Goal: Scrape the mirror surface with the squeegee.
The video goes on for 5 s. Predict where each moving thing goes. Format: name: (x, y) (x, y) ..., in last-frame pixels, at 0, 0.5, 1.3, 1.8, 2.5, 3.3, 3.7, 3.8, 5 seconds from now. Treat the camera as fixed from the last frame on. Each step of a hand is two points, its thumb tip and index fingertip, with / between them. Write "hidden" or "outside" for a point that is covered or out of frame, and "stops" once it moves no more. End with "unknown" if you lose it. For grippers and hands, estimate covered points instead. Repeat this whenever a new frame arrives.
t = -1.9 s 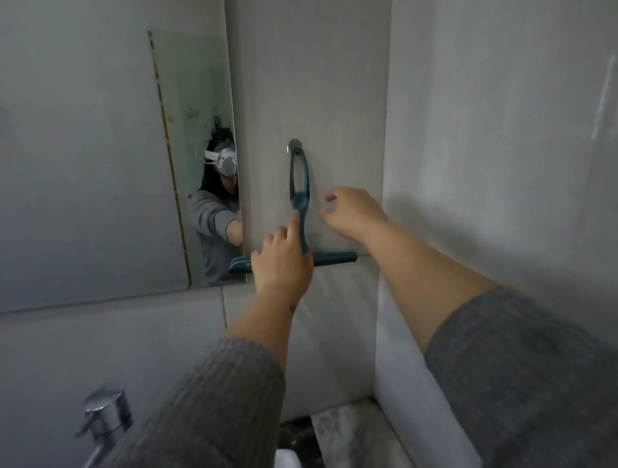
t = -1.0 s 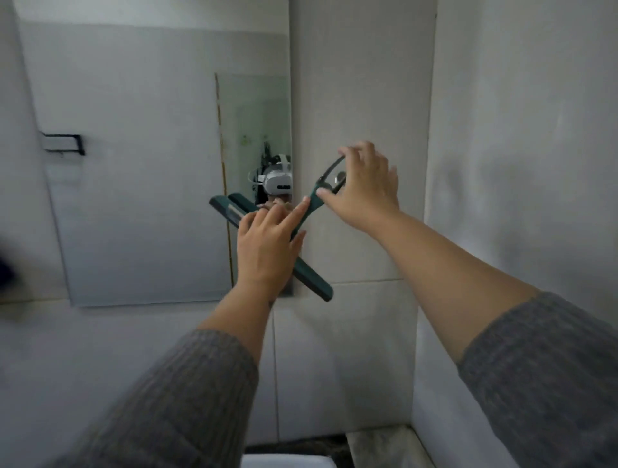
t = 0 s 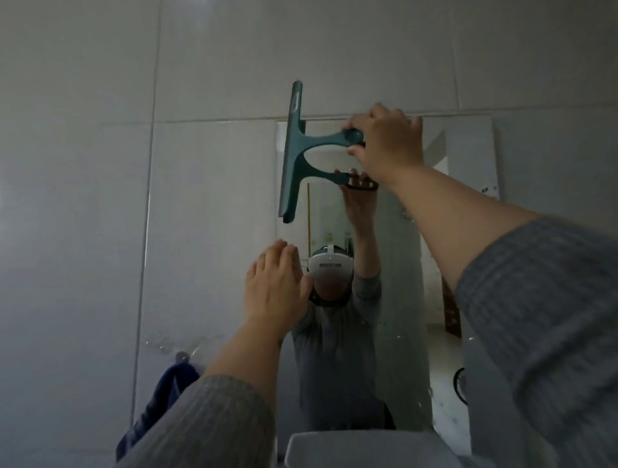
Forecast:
teal squeegee: (317, 142) (312, 124) (436, 141) (465, 179) (374, 203) (377, 202) (438, 208) (448, 215) (371, 276)
left hand: (309, 269)/(292, 242) (345, 263)/(302, 208) (345, 272)/(299, 208) (345, 273)/(300, 209) (338, 266)/(292, 212) (327, 296)/(286, 241) (327, 299)/(286, 242) (327, 299)/(286, 242) (297, 245)/(285, 221)
right hand: (350, 142)/(347, 121) (339, 129)/(329, 114) (457, 161)/(451, 141) (457, 200)/(459, 186) (361, 221)/(371, 204) (408, 221)/(391, 199) (463, 236)/(450, 213) (469, 243)/(460, 221) (364, 303)/(374, 277)

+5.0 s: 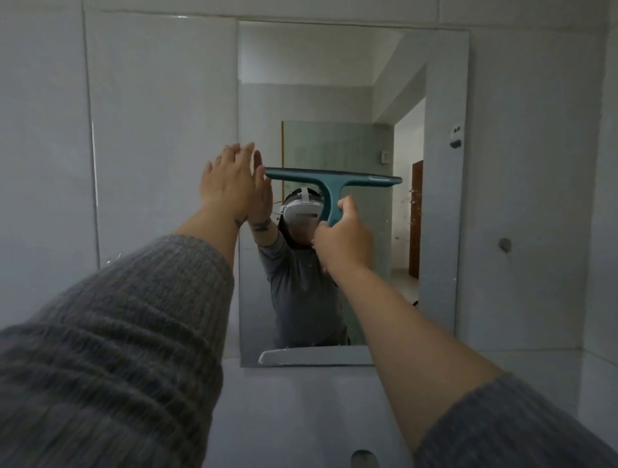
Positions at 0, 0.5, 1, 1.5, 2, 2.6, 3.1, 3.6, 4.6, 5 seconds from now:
teal squeegee: (333, 195) (307, 204) (340, 212) (403, 218) (415, 242) (343, 263) (314, 277) (367, 280) (402, 333) (323, 345)
left hand: (261, 164)/(249, 139) (263, 177)/(254, 146) (289, 205)/(275, 165) (288, 211)/(277, 169) (286, 212)/(275, 168) (279, 216)/(269, 179) (282, 236)/(271, 198) (297, 258)/(280, 207) (297, 265)/(284, 219) (286, 278)/(277, 235)
right hand: (325, 221)/(337, 197) (310, 235)/(312, 208) (362, 232)/(352, 211) (415, 243)/(414, 219) (407, 267)/(414, 253) (331, 287)/(341, 269) (326, 305)/(324, 275) (384, 294)/(383, 281) (397, 346)/(399, 352) (322, 366)/(326, 360)

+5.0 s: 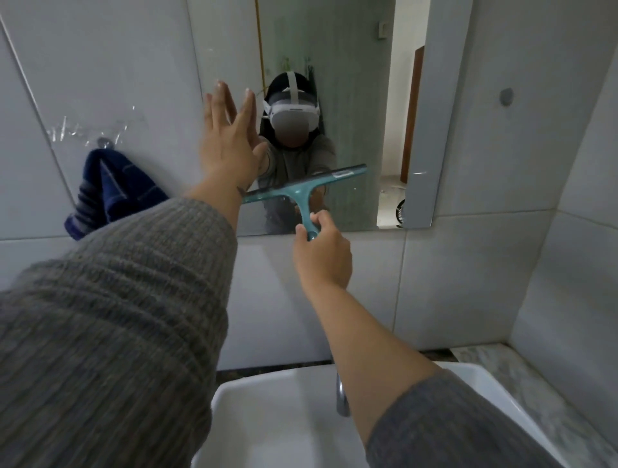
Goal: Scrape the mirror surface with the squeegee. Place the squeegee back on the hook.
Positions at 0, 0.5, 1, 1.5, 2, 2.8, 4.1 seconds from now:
teal squeegee: (303, 203) (316, 214) (400, 220) (404, 257) (415, 256) (493, 199) (521, 167)
left hand: (262, 142)/(246, 87) (277, 184)/(261, 137) (318, 204)/(301, 152) (314, 209)/(302, 155) (385, 247)/(403, 205) (486, 232)/(497, 186) (370, 194)/(361, 170)
right hand: (302, 221)/(306, 218) (327, 226)/(327, 214) (408, 240)/(412, 240) (407, 272)/(411, 276) (433, 273)/(450, 265) (521, 130)/(554, 112) (392, 149)/(392, 142)

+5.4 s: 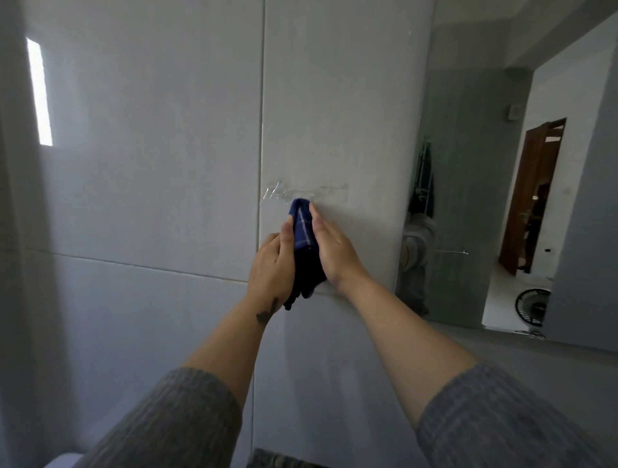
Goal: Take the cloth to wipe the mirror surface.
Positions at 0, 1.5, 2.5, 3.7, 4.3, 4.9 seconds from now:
dark blue checked cloth: (304, 251) outside outside (557, 21) (497, 84) outside
left hand: (287, 220)/(303, 227) (461, 129)/(438, 57) (505, 129)/(471, 49) (464, 176)/(416, 113) (461, 178)/(415, 114) (512, 194)/(480, 122)
right hand: (315, 214)/(305, 205) outside outside (507, 20)/outside (454, 89)/(462, 32) outside

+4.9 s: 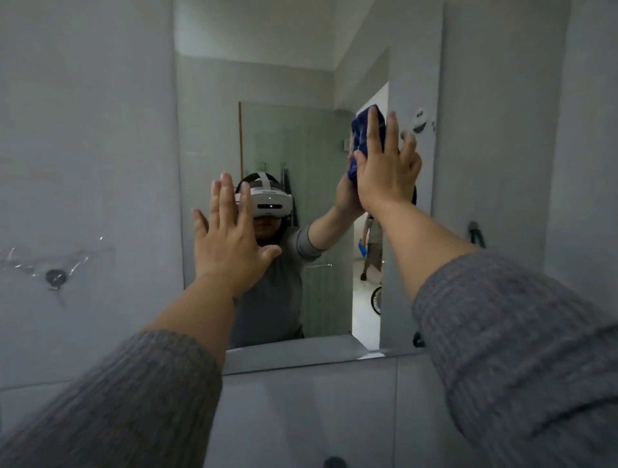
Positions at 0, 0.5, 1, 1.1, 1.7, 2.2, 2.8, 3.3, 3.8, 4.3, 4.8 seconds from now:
dark blue checked cloth: (373, 152) (421, 215) (368, 221) (346, 221) (238, 232) (324, 254) (406, 281) (343, 306) (244, 333) (335, 339) (403, 333)
left hand: (280, 242)/(240, 179) (278, 245)/(240, 182) (269, 249)/(226, 188) (256, 259)/(207, 200) (224, 298)/(165, 247) (251, 317)/(220, 258) (251, 321)/(220, 260) (242, 339)/(187, 286) (224, 393)/(170, 330) (254, 397)/(200, 338) (257, 403)/(205, 341)
right hand: (360, 149)/(377, 108) (420, 196)/(449, 171) (346, 210)/(371, 176) (320, 210)/(343, 174) (203, 241)/(180, 199) (303, 252)/(296, 214) (403, 274)/(424, 245) (328, 299)/(341, 265) (209, 362)/(190, 319) (327, 350)/(301, 313) (402, 337)/(417, 309)

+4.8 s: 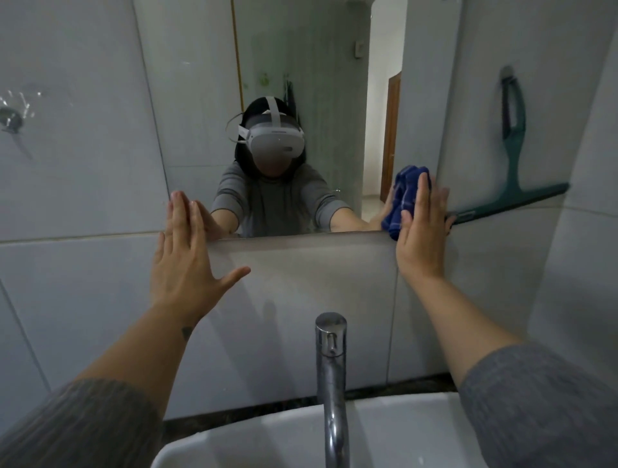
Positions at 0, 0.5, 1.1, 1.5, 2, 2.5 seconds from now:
dark blue checked cloth: (408, 203) (364, 229) (268, 234) (95, 261) outside (24, 177)
left hand: (249, 265)/(188, 200) (246, 264)/(188, 200) (186, 277)/(155, 217) (55, 253)/(30, 208) outside outside
right hand: (406, 208)/(426, 174) (345, 244)/(339, 199) (261, 251)/(221, 214) (97, 241)/(59, 202) (11, 141)/outside (30, 128)/(15, 112)

